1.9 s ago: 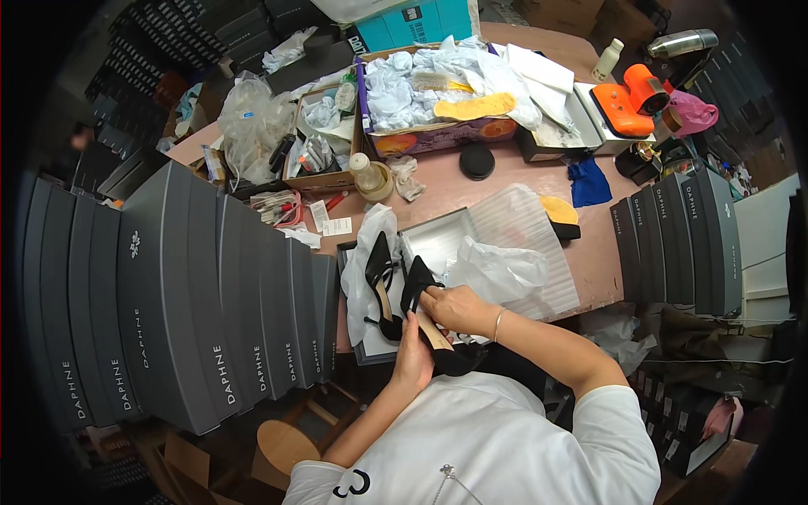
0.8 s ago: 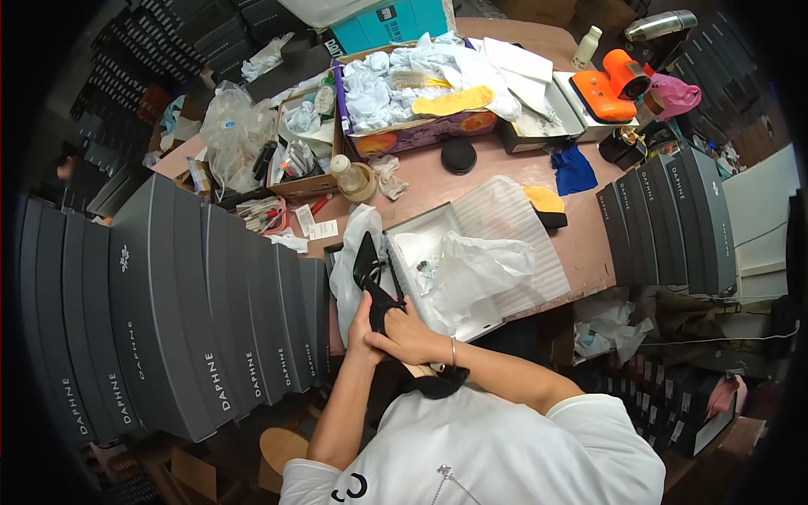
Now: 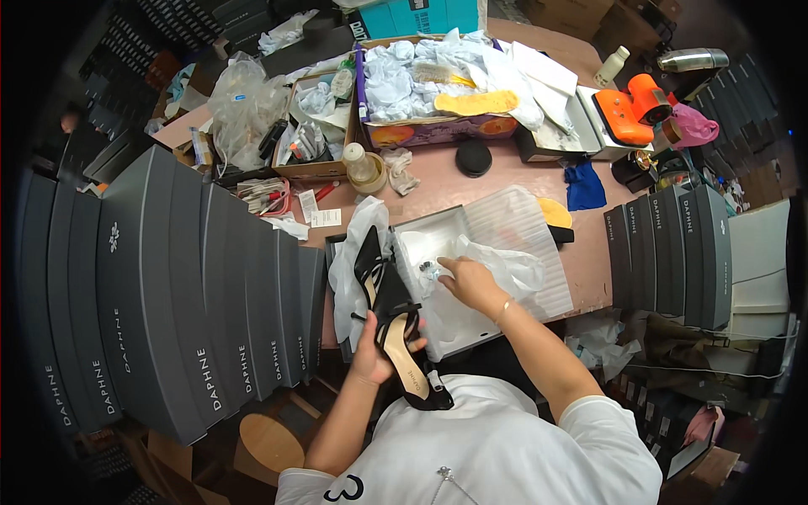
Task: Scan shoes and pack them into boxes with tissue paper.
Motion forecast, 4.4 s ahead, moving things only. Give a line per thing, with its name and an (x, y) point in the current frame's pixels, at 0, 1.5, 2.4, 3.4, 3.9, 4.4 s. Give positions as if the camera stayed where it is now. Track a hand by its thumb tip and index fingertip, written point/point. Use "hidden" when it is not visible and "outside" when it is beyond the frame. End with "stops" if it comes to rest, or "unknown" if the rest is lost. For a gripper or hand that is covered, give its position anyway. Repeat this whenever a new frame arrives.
black high-heeled shoe: (401, 338) (413, 310) (401, 304) (432, 287) (429, 285) (460, 273)
black high-heeled shoe: (369, 265) (369, 265) (369, 265) (369, 282) (379, 282) (338, 252)
white translucent shoe bag: (350, 263) (350, 263) (350, 263) (350, 263) (350, 263) (363, 222)
crumpled white paper stuffing: (433, 271) hidden (406, 313) (425, 275) (426, 273) hidden
left hand: (367, 309)/(406, 305) (408, 308)/(417, 307) (388, 303)/(406, 299) (367, 298)/(353, 285) (380, 308)/(391, 288) (367, 269)/(368, 262)
right hand: (442, 279)/(442, 264) (405, 291)/(401, 251) (414, 326)/(407, 298) (434, 278)/(435, 257) (437, 311)/(421, 308) (458, 287)/(443, 272)

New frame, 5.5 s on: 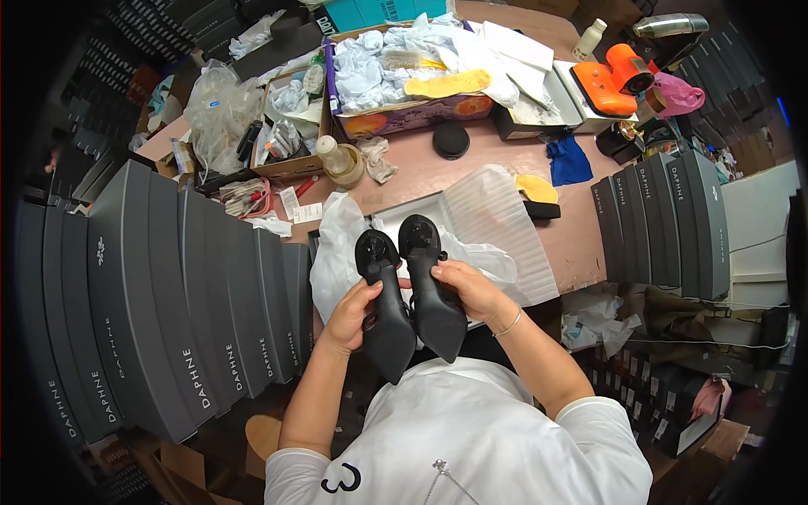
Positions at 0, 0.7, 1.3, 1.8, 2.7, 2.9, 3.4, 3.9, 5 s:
black high-heeled shoe: (429, 288) (400, 305) (407, 305) (361, 323) (552, 287) (570, 305) (603, 292) (480, 332) (431, 242)
black high-heeled shoe: (385, 303) (366, 313) (374, 315) (366, 259) stops
white translucent shoe bag: (482, 263) (482, 263) (482, 263) (482, 263) (482, 263) (450, 280) (469, 181) (452, 252) (440, 295)
left hand: (380, 281)/(397, 266) (371, 298)/(389, 288) (379, 294)/(395, 302) (334, 305)/(357, 290) (449, 263)/(449, 223) (437, 242)/(424, 253) (414, 219)/(412, 205) (390, 309)/(401, 279) (427, 389)/(422, 356)
right hand: (433, 269)/(410, 272) (421, 282)/(400, 285) (419, 282)/(400, 289) (388, 342)/(360, 315) (495, 360)/(512, 298) (522, 366)/(532, 294) (593, 334)/(551, 290) (478, 327)/(461, 280) (393, 287)/(387, 251)

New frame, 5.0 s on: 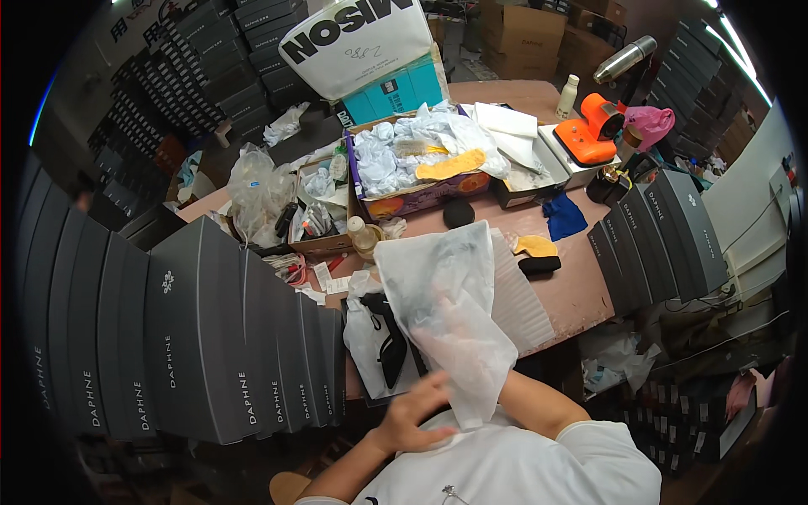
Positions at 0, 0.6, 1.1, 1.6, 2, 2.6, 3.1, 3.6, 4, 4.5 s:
black high-heeled shoe: (439, 275) (464, 306) (437, 334) (437, 334) (437, 334) (437, 334) (437, 334) (437, 334) hidden hidden
black high-heeled shoe: (388, 338) (388, 338) (387, 313) (431, 324) (442, 309) (458, 304) (401, 340) (411, 340) (410, 322) (411, 309)
white translucent shoe bag: (448, 309) (458, 296) (434, 328) (434, 328) (434, 328) (434, 328) (434, 328) (434, 328) hidden hidden
white translucent shoe bag: (364, 331) (364, 331) (364, 331) (373, 326) (373, 319) (369, 278) (359, 303) (374, 312) (415, 312) (437, 333)
left hand: (451, 414)/(445, 384) (463, 382)/(448, 358) (402, 362)/(394, 355) (363, 274)/(355, 267) (360, 274)/(348, 269) (374, 296)/(352, 290) (367, 333)/(366, 325) (387, 341)/(386, 327) (450, 364)/(458, 348) (433, 399)/(412, 370)
right hand: (417, 329)/(410, 302) (458, 318)/(450, 305) (447, 333)/(442, 316) (481, 359)/(479, 362) (489, 354)/(509, 355) (542, 336)/(533, 349) (452, 329)/(455, 339) (487, 321)/(460, 329) (453, 344)/(439, 330) (438, 361)/(418, 343)

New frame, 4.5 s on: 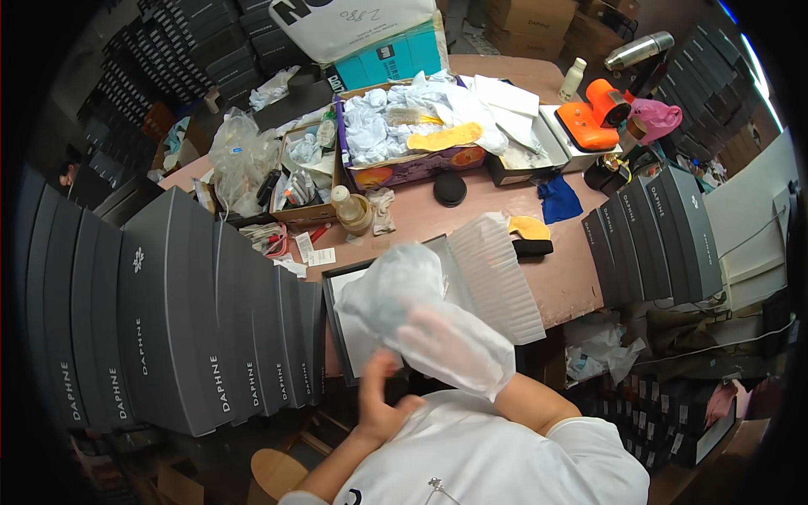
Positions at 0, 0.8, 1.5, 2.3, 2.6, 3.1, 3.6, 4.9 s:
black high-heeled shoe: (398, 290) (434, 290) (465, 284) (481, 278) (433, 286) (432, 290) hidden hidden
white translucent shoe bag: (423, 316) (431, 287) (442, 273) (479, 265) (429, 283) (428, 290) hidden hidden
gray shoebox base with white interior: (438, 278) (438, 278) (438, 278) (438, 278) (438, 278) (438, 278) (437, 310) hidden
gray DAPHNE shoebox lid: (360, 323) (360, 323) (360, 323) (360, 323) (360, 323) (358, 311) (455, 296) hidden
white ribbed packing sheet: (495, 275) (495, 275) (495, 275) (495, 275) (495, 275) (473, 268) (397, 284) hidden
left hand: (415, 386)/(394, 354) (414, 328)/(412, 315) (432, 365)/(429, 360) (420, 281)/(428, 273) (442, 297)/(441, 298) (392, 340)/(381, 337) (431, 363)/(426, 343) (324, 431)/(269, 404)
right hand: (422, 345)/(402, 325) (448, 322)/(463, 294) (506, 302)/(501, 281) (534, 324)/(530, 281) (453, 317)/(464, 292) (466, 303)/(473, 271) (485, 298)/(484, 292) unknown

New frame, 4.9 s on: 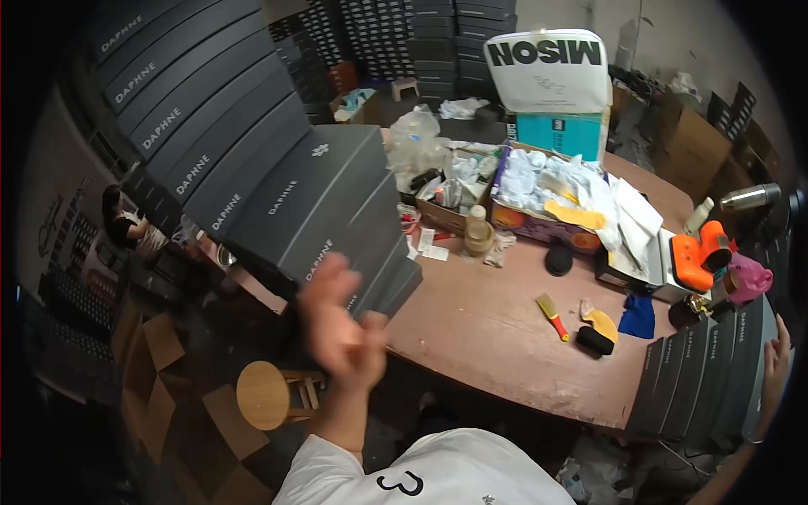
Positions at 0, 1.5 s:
gray DAPHNE shoebox lid: (300, 189) (426, 312)
left hand: (387, 314)/(366, 273) (407, 325)/(405, 296)

